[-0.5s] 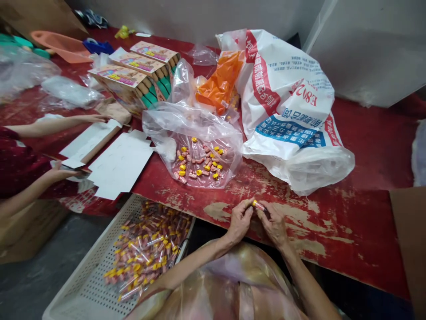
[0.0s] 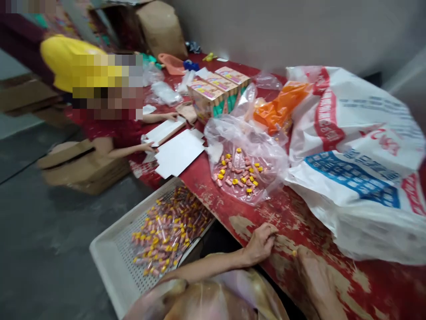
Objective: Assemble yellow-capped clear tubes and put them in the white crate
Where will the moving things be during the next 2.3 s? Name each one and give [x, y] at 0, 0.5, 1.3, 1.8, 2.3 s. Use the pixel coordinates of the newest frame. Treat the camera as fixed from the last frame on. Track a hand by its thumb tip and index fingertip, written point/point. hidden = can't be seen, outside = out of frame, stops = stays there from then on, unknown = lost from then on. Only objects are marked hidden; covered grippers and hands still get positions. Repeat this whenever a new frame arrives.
yellow-capped clear tube: [296, 253] [289, 245] [232, 213] [274, 230] [294, 249]
left hand: [273, 239]/[283, 233] [279, 242]/[282, 237] [233, 218]/[231, 208] [246, 223]/[248, 211] [250, 220]/[256, 216]
right hand: [302, 255]/[300, 261] [288, 252]/[290, 243] [270, 238]/[269, 224] [279, 238]/[277, 230] [304, 256]/[298, 255]

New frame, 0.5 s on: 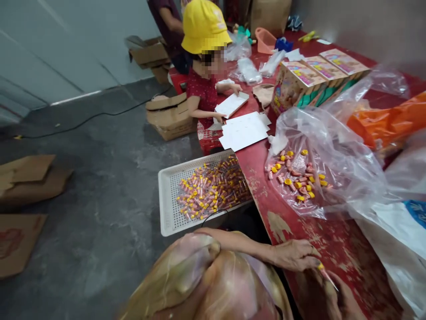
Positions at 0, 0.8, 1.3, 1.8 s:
yellow-capped clear tube: [327, 276] [282, 210] [317, 251] [329, 283]
left hand: [316, 266]/[321, 263] [282, 215]/[280, 204] [290, 227]/[294, 217] [292, 225]/[301, 226]
right hand: [324, 281]/[325, 275] [312, 255]/[314, 242] [322, 262]/[321, 253] [341, 298]/[332, 292]

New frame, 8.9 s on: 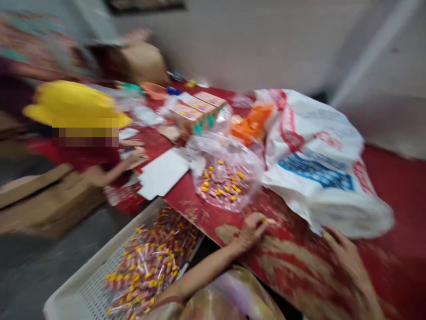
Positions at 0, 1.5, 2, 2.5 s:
yellow-capped clear tube: [268, 221] [281, 243] [281, 244] [288, 253]
left hand: [270, 227]/[272, 228] [275, 238]/[276, 235] [273, 246]/[280, 241] [258, 232]/[266, 224]
right hand: [308, 219]/[307, 216] [284, 248]/[283, 241] [284, 251]/[282, 243] [294, 258]/[290, 256]

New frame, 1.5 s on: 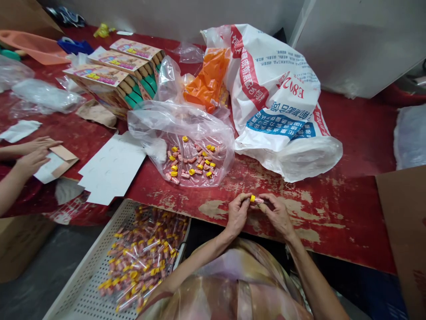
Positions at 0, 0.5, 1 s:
left hand: [251, 198]/[253, 195] [251, 205]/[256, 199] [237, 198]/[242, 189]
right hand: [260, 204]/[259, 198] [261, 206]/[258, 200] [270, 206]/[267, 206]

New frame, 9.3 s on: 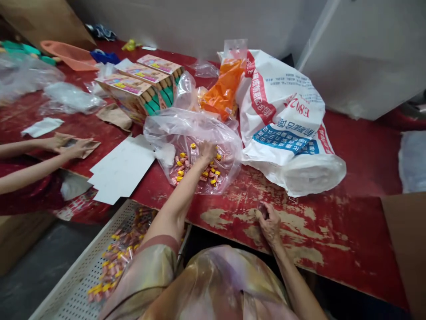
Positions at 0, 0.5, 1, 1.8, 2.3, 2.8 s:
yellow-capped clear tube: hidden [211, 164] [248, 200] [267, 220] [257, 219] [246, 218]
left hand: [216, 147]/[215, 147] [216, 167]/[212, 164] [247, 200]/[242, 196] [255, 221]/[259, 212] [240, 220]/[241, 205] [239, 218]/[243, 218]
right hand: [259, 210]/[260, 202] [257, 210]/[261, 202] [259, 213]/[258, 205] [262, 219]/[265, 221] unknown

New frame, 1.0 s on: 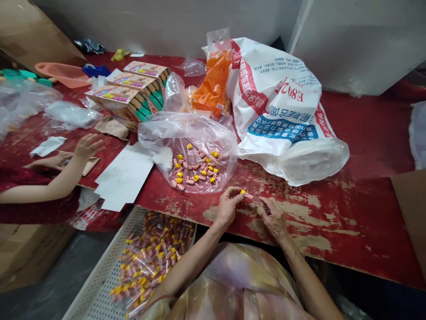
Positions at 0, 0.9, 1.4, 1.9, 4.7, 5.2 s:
orange plastic packet: [213, 83] [213, 83] [213, 83] [213, 83] [213, 83] [226, 41]
yellow-capped clear tube: [247, 194] [269, 212] [258, 212] [247, 213] hidden hidden
left hand: [245, 195]/[241, 191] [257, 214]/[260, 205] [241, 214]/[240, 200] [239, 213]/[244, 213] [159, 167]/[155, 161] [160, 167]/[157, 162]
right hand: [259, 206]/[259, 198] [264, 212]/[267, 213] unknown

